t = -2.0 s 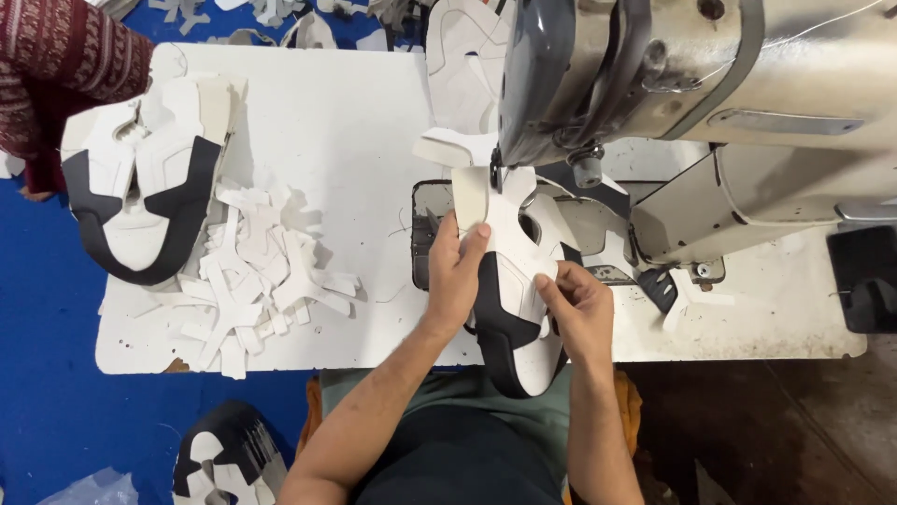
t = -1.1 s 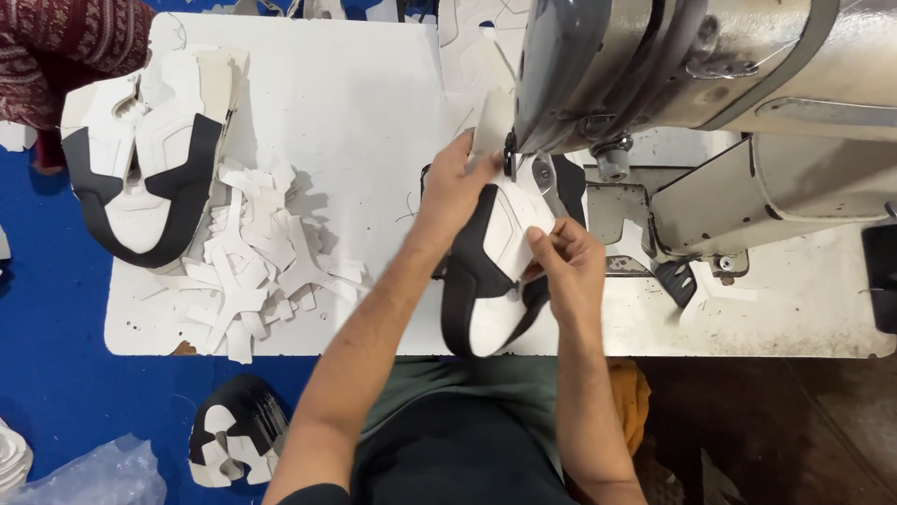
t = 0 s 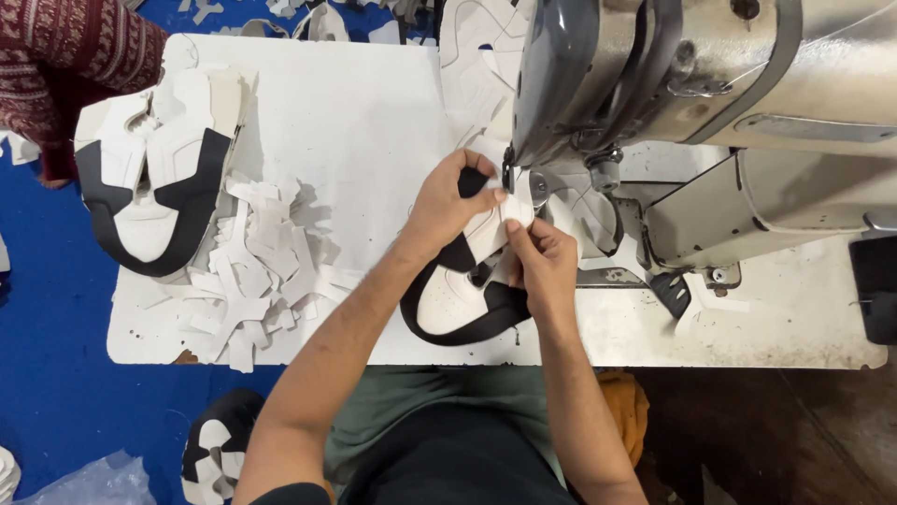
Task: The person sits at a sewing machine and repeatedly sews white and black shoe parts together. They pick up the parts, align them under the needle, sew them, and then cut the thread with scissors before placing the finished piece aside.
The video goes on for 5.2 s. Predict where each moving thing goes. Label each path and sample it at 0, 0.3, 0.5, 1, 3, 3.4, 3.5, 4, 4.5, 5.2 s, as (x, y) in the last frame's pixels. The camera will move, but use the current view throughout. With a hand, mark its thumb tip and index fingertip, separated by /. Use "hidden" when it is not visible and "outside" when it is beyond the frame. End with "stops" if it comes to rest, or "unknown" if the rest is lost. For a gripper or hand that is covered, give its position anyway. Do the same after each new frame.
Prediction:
black and white shoe upper: (491, 252) (490, 239) (496, 236) (531, 232) (533, 217) (541, 207) stops
black and white shoe upper: (484, 105) (484, 105) (484, 105) (484, 105) (484, 105) (484, 105) (484, 105) (484, 105) (387, 123) (287, 187)
black-handled scissors: hidden hidden hidden (483, 299) (483, 299) (483, 299) (483, 299) (460, 303) (468, 295) (448, 328)
left hand: (502, 194)/(487, 174) (496, 174)/(482, 156) (497, 165)/(481, 149) (482, 203)/(468, 186) (489, 214)/(472, 186) (423, 194)/(417, 175) (394, 151)/(391, 138) (434, 101)/(453, 141) (369, 142)/(333, 111) (342, 242)/(310, 234)
right hand: (513, 220)/(501, 231) (504, 201)/(493, 224) (501, 192)/(491, 227) (805, 199)/(860, 178) unknown

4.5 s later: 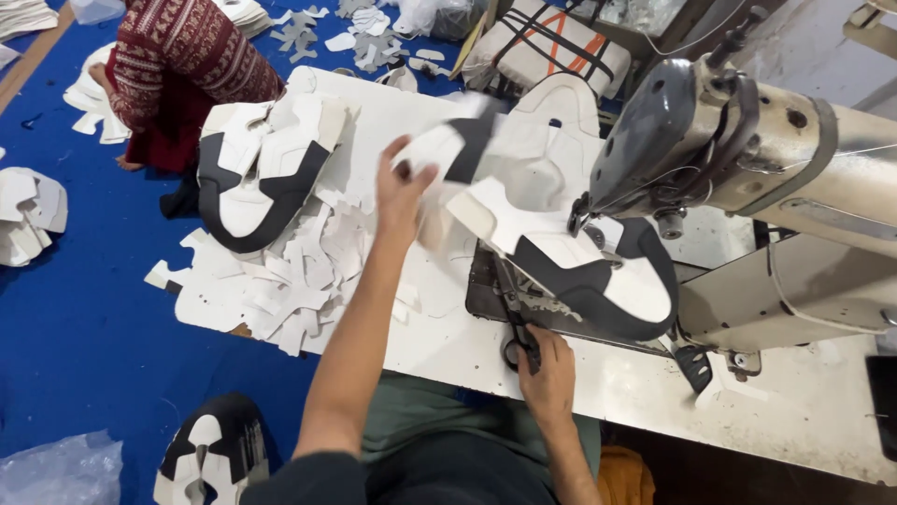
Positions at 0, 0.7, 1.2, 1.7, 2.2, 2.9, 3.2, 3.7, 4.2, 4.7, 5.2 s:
black and white shoe upper: (582, 260) (582, 260) (582, 260) (565, 249) (559, 246) (544, 230) (550, 228) (552, 221) (560, 233) (596, 256) (585, 250)
black and white shoe upper: (469, 161) (394, 189) (421, 132) hidden hidden hidden hidden hidden hidden hidden hidden
black-handled scissors: (513, 317) (486, 347) (496, 333) (516, 321) stops
left hand: (444, 176)/(418, 146) (410, 250)/(384, 237) (416, 178)/(399, 155) (557, 282)/(547, 257) (550, 285)/(540, 249) (562, 255)/(551, 222) (559, 262)/(549, 229) (564, 251)/(556, 218) (555, 226)/(556, 207) (566, 263)/(562, 239) (532, 278)/(533, 273)
right hand: (520, 350)/(532, 326) (473, 372)/(496, 353) (490, 354)/(506, 336) (612, 301)/(628, 270) (588, 285)/(601, 255) (592, 259)/(601, 233) (594, 253)/(602, 230) (590, 243)/(599, 225) (591, 242)/(601, 231) (589, 272)/(596, 265) (588, 270)/(592, 263)

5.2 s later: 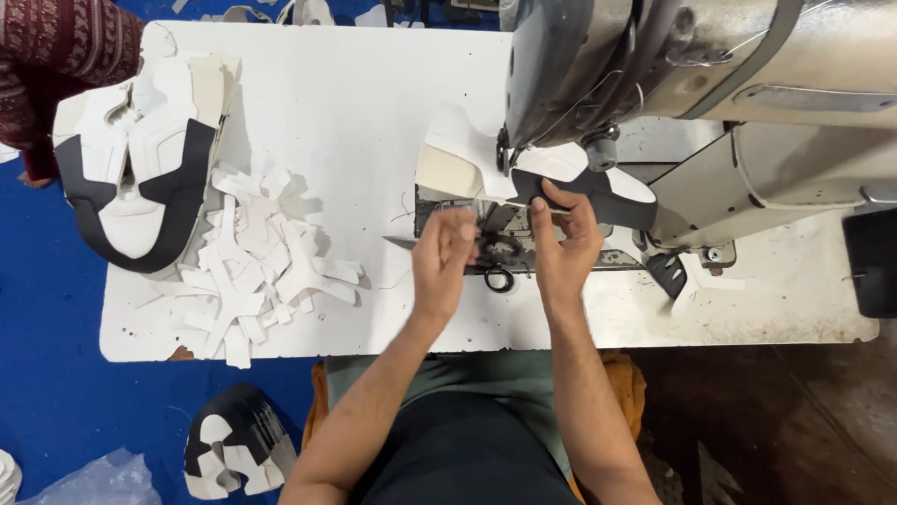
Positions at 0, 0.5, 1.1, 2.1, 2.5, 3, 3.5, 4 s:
black and white shoe upper: (135, 168) (135, 168) (135, 168) (147, 147) (327, 235) (494, 276) (488, 284) (491, 297)
white Y-shaped overlay piece: hidden hidden hidden hidden hidden hidden (265, 263) (348, 289)
left hand: (472, 225)/(475, 218) (487, 180)/(488, 188) (485, 157)/(485, 169) (146, 175)/(68, 187) (266, 251)/(252, 229) (464, 330)/(459, 307) (303, 295)/(284, 280) (348, 297)/(335, 292)
right hand: (536, 200)/(541, 189) (529, 199)/(535, 185) (795, 205)/(843, 177) (521, 315)/(516, 303) (492, 325)/(481, 302) (526, 320)/(539, 286) (495, 316)/(491, 301) (498, 327)/(493, 303)

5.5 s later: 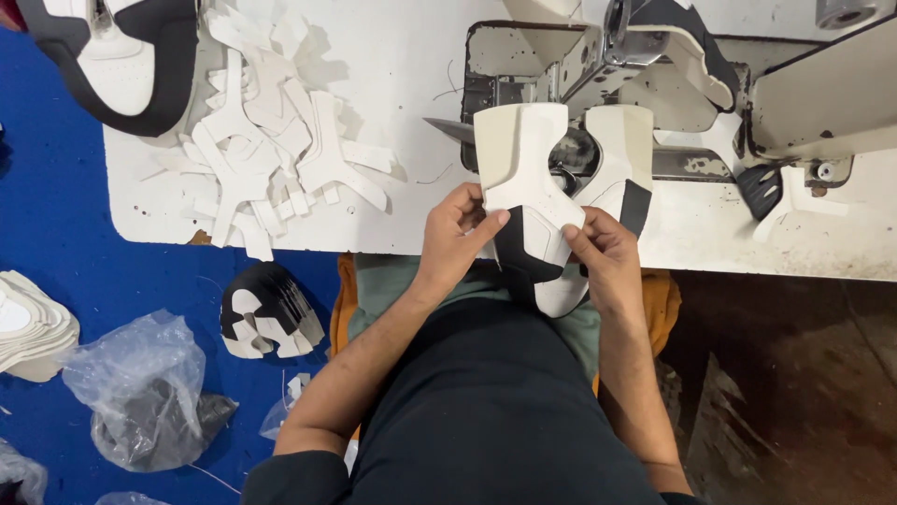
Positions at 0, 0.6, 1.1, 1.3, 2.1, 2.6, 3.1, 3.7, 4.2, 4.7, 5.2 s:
white Y-shaped overlay piece: (533, 182) (531, 184) (533, 184) (530, 181) (527, 184) (538, 184) (534, 186) (525, 186) (536, 196) (533, 203) (536, 206)
left hand: (504, 213)/(501, 199) (504, 213)/(501, 200) (506, 214)/(503, 203) (504, 211)/(501, 206) (519, 206)/(517, 188) (524, 231)/(514, 195) (508, 212)/(502, 216) (502, 210)/(500, 215) (508, 208)/(508, 203) (530, 168)/(527, 160) (531, 166)/(525, 167)
right hand: (568, 226)/(562, 215) (565, 227)/(563, 215) (567, 226)/(563, 214) (565, 226)/(563, 215) (564, 234)/(558, 218) (571, 228)/(568, 219) (571, 230)/(567, 224) (602, 224)/(565, 216) (569, 239)/(567, 224) (567, 248)/(563, 232) (569, 250)/(566, 234)

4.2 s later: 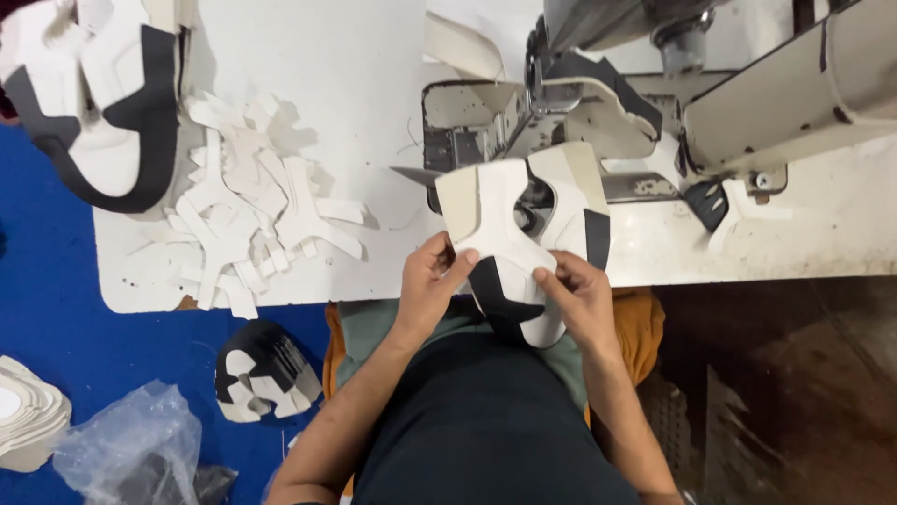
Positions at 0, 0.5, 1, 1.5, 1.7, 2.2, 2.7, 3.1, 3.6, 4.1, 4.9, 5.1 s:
black and white shoe upper: (526, 238) (526, 242) (531, 244) (546, 235) (557, 217) (552, 201) (554, 196) (545, 181) (539, 169) (535, 173) (529, 161) (529, 160)
white Y-shaped overlay piece: (500, 236) (496, 244) (499, 246) (531, 221) (541, 193) (546, 168) (546, 160) (550, 143) (562, 127) (573, 143) (563, 115) (570, 113)
left hand: (473, 249)/(474, 244) (486, 211)/(484, 204) (486, 210)/(482, 211) (518, 166)/(515, 166) (531, 127)/(530, 121) (531, 98)/(529, 89) (518, 152)/(515, 132) (516, 117)/(517, 100) (524, 75)/(523, 65) (551, 127)/(509, 65) (551, 133)/(522, 103) (546, 121)/(518, 95)
right hand: (537, 272)/(534, 258) (536, 280)/(532, 265) (538, 282)/(535, 267) (559, 265)/(558, 254) (571, 240)/(568, 230) (577, 217)/(572, 208) (577, 205)/(573, 193) (578, 180)/(572, 172) (572, 164)/(563, 161) (556, 162)/(548, 172) (558, 154)/(546, 172) (555, 148)/(542, 171)

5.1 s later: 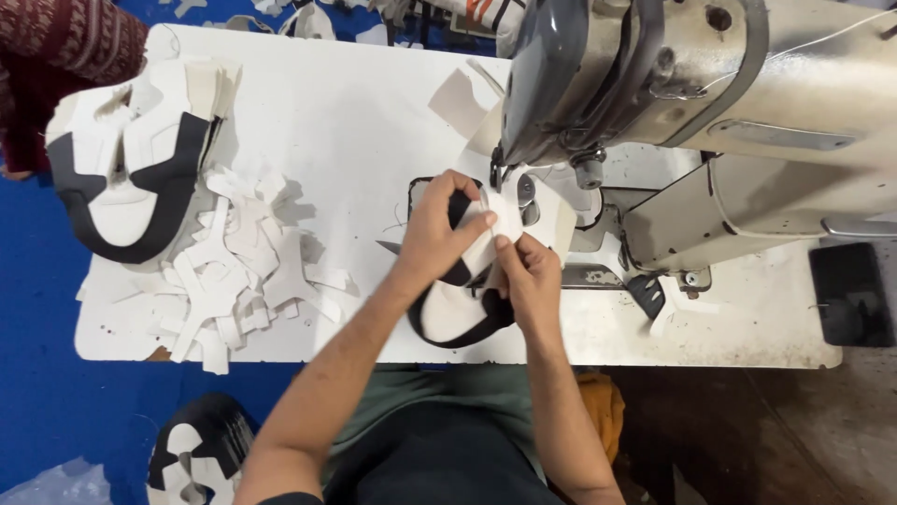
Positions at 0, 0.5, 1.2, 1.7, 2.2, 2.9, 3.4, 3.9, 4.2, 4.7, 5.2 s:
black and white shoe upper: (474, 109) (474, 109) (474, 109) (474, 109) (474, 109) (425, 134) (225, 176) (188, 199) (273, 115) hidden hidden
black and white shoe upper: (484, 250) (468, 252) (509, 230) (514, 229) (513, 227) (519, 223) (519, 223) (519, 223) (519, 223) (492, 223) (489, 222)
white Y-shaped overlay piece: (502, 208) (491, 192) (452, 162) (452, 162) (446, 167) (434, 221) (434, 221) (434, 221) (434, 221) (483, 264) (484, 260)
black-handled scissors: (391, 248) (391, 248) (391, 248) (391, 248) (391, 248) (442, 277) (438, 306) (381, 253) (433, 310) (385, 255) (385, 255)
left hand: (490, 215)/(469, 195) (484, 192)/(467, 170) (469, 207)/(451, 195) (476, 212)/(463, 199) (469, 231)/(461, 210) (419, 166)/(394, 149) (332, 219)/(301, 206) (325, 217)/(298, 214) (349, 147)/(327, 123) (485, 281)/(464, 238) (481, 274)/(462, 236)
right hand: (499, 237)/(490, 256) (491, 211)/(481, 235) (663, 202)/(666, 186) (763, 235)/(828, 213) (760, 241)/(823, 207) (492, 300)/(489, 272) (468, 329)/(473, 315) (388, 291)/(414, 286) (436, 316)/(455, 307) (558, 279)/(567, 248) (523, 263)/(529, 231)

